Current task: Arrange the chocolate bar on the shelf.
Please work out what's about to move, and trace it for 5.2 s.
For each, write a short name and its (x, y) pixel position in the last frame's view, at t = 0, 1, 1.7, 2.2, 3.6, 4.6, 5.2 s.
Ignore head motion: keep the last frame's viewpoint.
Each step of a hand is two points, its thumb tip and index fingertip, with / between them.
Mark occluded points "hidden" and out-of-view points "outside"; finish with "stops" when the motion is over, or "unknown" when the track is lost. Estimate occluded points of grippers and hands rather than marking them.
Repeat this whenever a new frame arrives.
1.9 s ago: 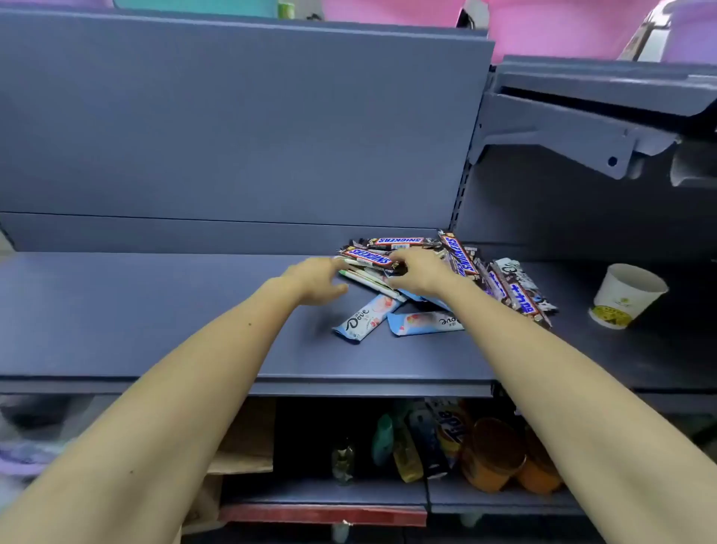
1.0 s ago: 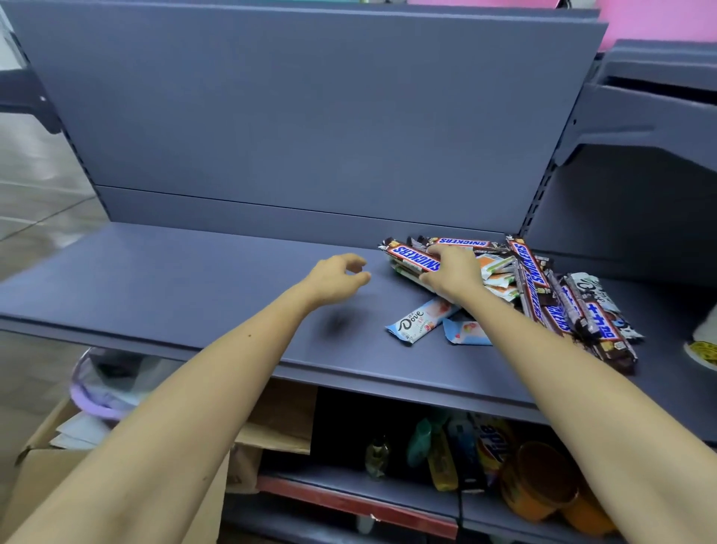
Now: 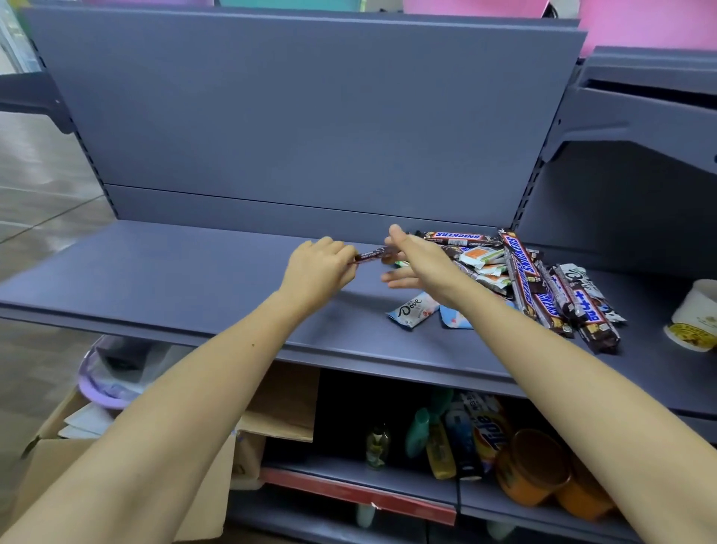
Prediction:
brown Snickers bar: (367, 256) (334, 271) (206, 223) (146, 223) (147, 218) (156, 219) (156, 219)
left hand: (348, 256)/(344, 260) (307, 264)/(301, 260) (175, 215)/(178, 216) (107, 245)/(113, 237) (108, 241)/(115, 238) (300, 241)/(312, 231) (346, 267)/(354, 258)
right hand: (389, 227)/(382, 245) (353, 276)/(353, 259) (207, 236)/(211, 215) (147, 231)/(145, 209) (149, 221)/(144, 203) (331, 254)/(337, 240) (399, 283)/(399, 268)

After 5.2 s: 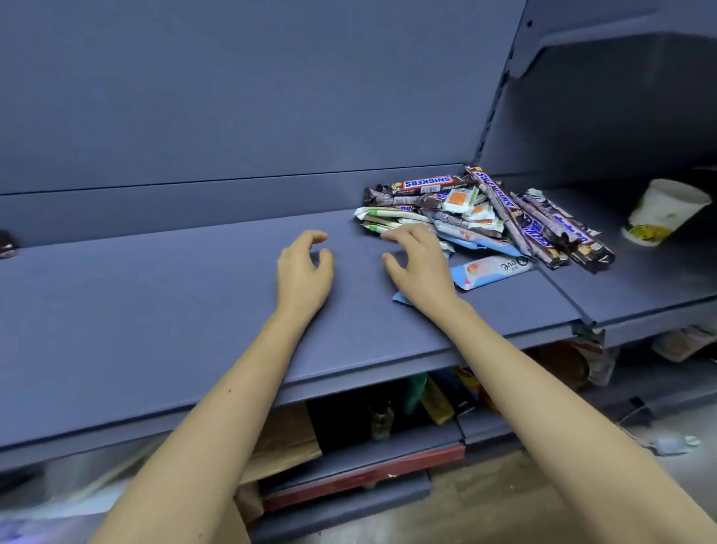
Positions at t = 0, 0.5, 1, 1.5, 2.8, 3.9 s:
green and white Dove bar: (392, 213) (364, 220) (350, 197) (353, 248) (190, 268) (51, 239)
left hand: (320, 251)/(323, 236) (325, 254)/(327, 239) (313, 240)/(298, 213) (347, 268)/(350, 262) (146, 277)/(157, 274) outside
right hand: (391, 254)/(384, 235) (367, 219)/(371, 222) (355, 157)/(349, 150) (366, 205)/(356, 206) (215, 260)/(207, 218) (69, 245)/(64, 225)

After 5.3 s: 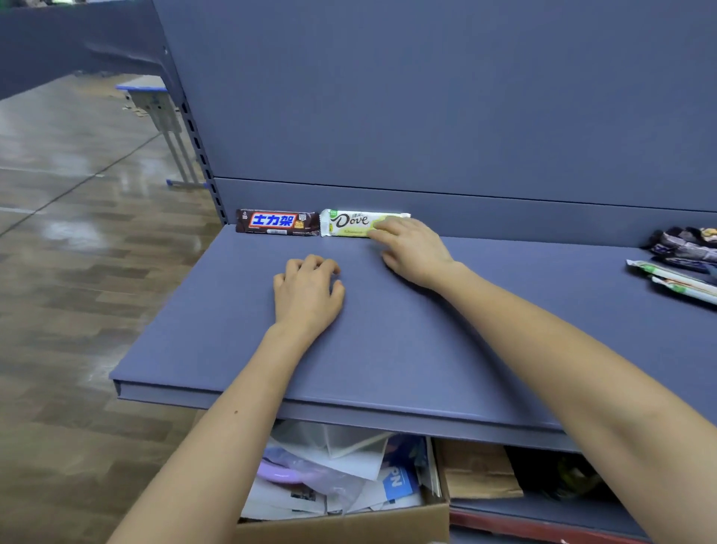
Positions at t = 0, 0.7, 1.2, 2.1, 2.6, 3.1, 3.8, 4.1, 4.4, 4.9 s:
blue Dove bar: outside outside outside outside outside (665, 330) (463, 259) (444, 241) (438, 232) (432, 227)
left hand: (335, 277)/(335, 266) (662, 302)/(656, 293) outside (685, 335)/(693, 316) (647, 336)/(663, 318) (572, 323)/(599, 305) (416, 301)/(415, 288) stops
right hand: (388, 244)/(369, 226) (685, 304)/(666, 289) outside outside outside (619, 327)/(603, 295) (468, 245)/(459, 246) (461, 225)/(448, 228) (454, 221)/(445, 220) (453, 217)/(440, 212)

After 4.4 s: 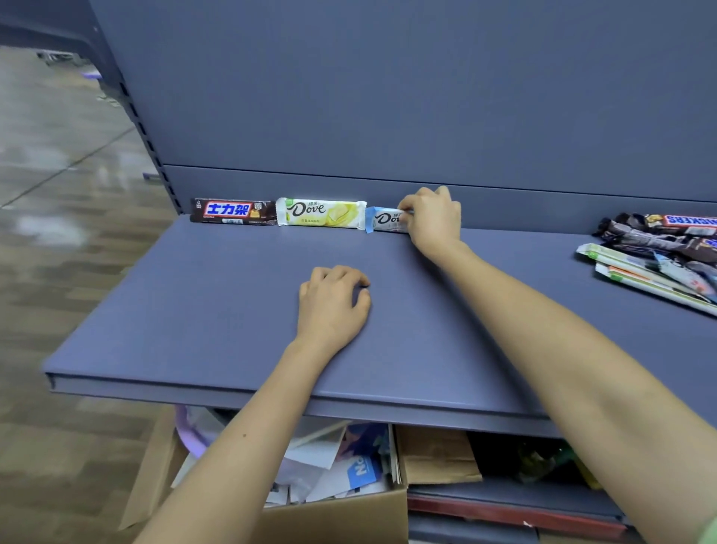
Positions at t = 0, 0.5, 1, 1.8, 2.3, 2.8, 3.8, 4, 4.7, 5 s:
blue Dove bar: (392, 220) (388, 215) (389, 215) (412, 212) stops
blue Dove bar: outside outside outside outside outside (713, 257) (589, 279) (566, 284) (446, 291) (406, 257)
left hand: (362, 286)/(366, 280) (365, 285)/(368, 280) (365, 286)/(369, 280) (521, 286)/(521, 278) (639, 300)/(640, 294) (716, 314)/(704, 294) (607, 310)/(573, 241) (563, 322)/(544, 237) (442, 301)/(444, 262) (383, 293)/(362, 248)
right hand: (409, 208)/(402, 208) (409, 205)/(398, 200) (415, 239)/(402, 223) (526, 264)/(520, 249) (669, 269)/(694, 233) outside (622, 319)/(618, 268) (607, 316)/(599, 270) (462, 280)/(450, 273) (419, 249)/(412, 248)

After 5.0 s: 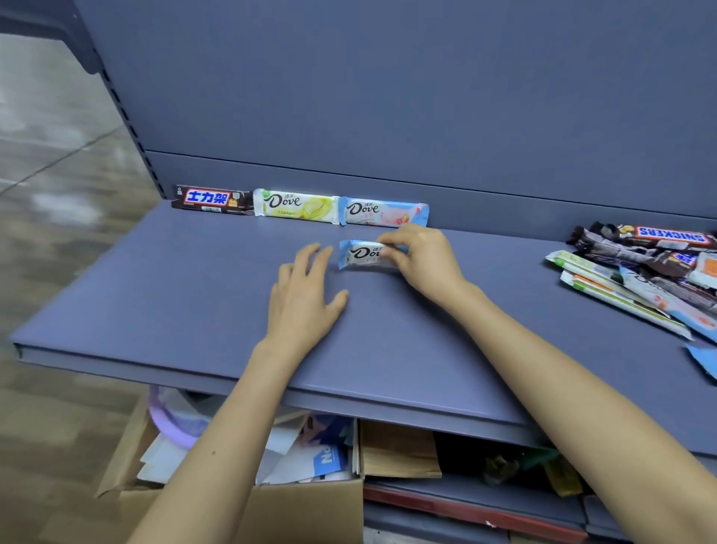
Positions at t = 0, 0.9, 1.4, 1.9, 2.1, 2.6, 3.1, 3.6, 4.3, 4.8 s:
blue Dove bar: (373, 254) (370, 214) (371, 215) (378, 215) stops
blue Dove bar: (670, 304) (670, 304) (670, 304) (670, 304) (670, 304) (670, 304) (644, 284) (622, 280) (574, 288) (463, 270)
left hand: (343, 288)/(326, 242) (342, 284)/(339, 269) (341, 285)/(340, 271) (340, 283)/(340, 268) (359, 275)/(360, 255) (536, 285)/(543, 275) (598, 285)/(612, 293) (616, 261)/(634, 283) (528, 273)/(542, 272) (428, 269)/(434, 261)
right hand: (383, 246)/(377, 245) (376, 207)/(371, 207) (380, 205)/(376, 200) (374, 219)/(367, 207) (378, 238)/(371, 222) (571, 278)/(557, 232) (635, 286)/(637, 272) (613, 282)/(604, 273) (587, 279)/(571, 268) (479, 260)/(468, 259)

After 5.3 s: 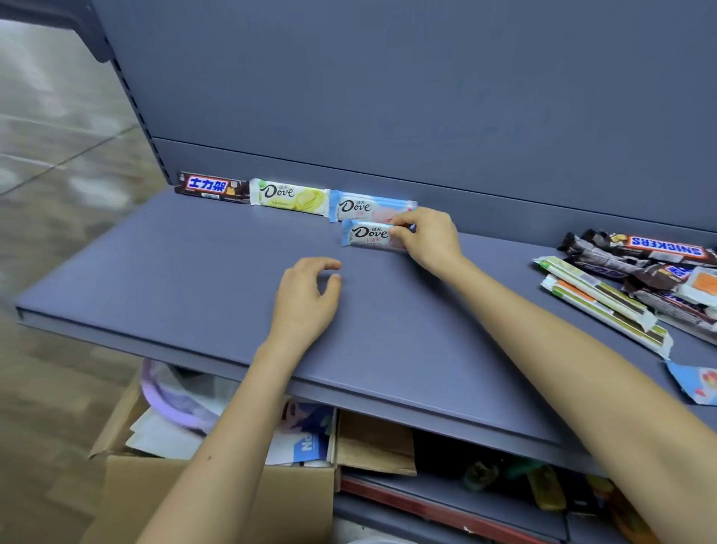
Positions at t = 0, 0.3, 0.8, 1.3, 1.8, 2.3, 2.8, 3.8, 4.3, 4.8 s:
blue Dove bar: (379, 236) (370, 219) (362, 213) (368, 217) (375, 217) stops
green and white Dove bar: (596, 290) (596, 290) (596, 290) (596, 290) (596, 290) (583, 274) (590, 257) (516, 326) (369, 288) (266, 245)
left hand: (331, 274)/(339, 263) (327, 271)/(330, 262) (325, 266)/(327, 258) (333, 265)/(334, 254) (486, 303)/(489, 287) (533, 322)/(532, 309) (542, 299)/(549, 287) (473, 302)/(484, 298) (327, 290)/(320, 268) (231, 270)/(239, 258)
right hand: (393, 226)/(385, 226) (387, 210)/(381, 214) (377, 202)/(372, 206) (376, 225)/(366, 219) (529, 283)/(528, 270) (574, 281)/(589, 269) (598, 258)/(590, 262) (522, 310)/(507, 284) (384, 278)/(372, 276) (285, 236)/(281, 235)

